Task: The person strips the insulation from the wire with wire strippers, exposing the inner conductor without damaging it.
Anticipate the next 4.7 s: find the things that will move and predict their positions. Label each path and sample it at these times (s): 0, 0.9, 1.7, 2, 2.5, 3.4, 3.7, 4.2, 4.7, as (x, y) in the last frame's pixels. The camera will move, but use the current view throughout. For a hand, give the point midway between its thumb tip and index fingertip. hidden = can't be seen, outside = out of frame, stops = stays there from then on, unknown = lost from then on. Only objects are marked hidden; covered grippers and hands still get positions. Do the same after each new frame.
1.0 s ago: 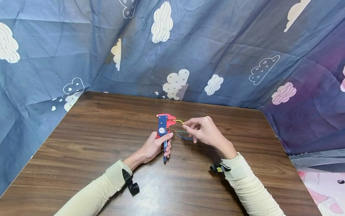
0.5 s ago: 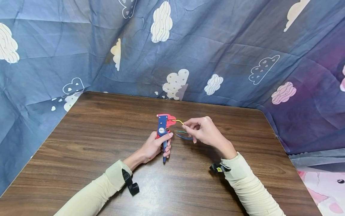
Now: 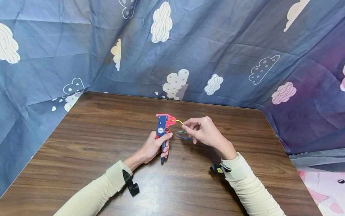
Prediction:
yellow wire: (184, 125) (183, 125) (183, 124) (184, 120) (186, 117) (187, 116) (188, 116) (187, 114) (186, 118)
left hand: (175, 140) (173, 139) (176, 135) (176, 134) (176, 135) (177, 135) (177, 135) (177, 135) (172, 130)
right hand: (188, 128) (187, 129) (186, 126) (188, 122) (189, 118) (192, 117) (194, 117) (193, 115) (192, 120)

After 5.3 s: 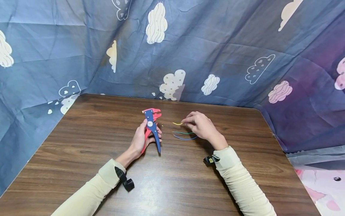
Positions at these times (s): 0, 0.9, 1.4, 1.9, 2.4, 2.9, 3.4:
red and blue wire stripper: (151, 125) (153, 128) (155, 129) (155, 130) (155, 130) (156, 130) (152, 130)

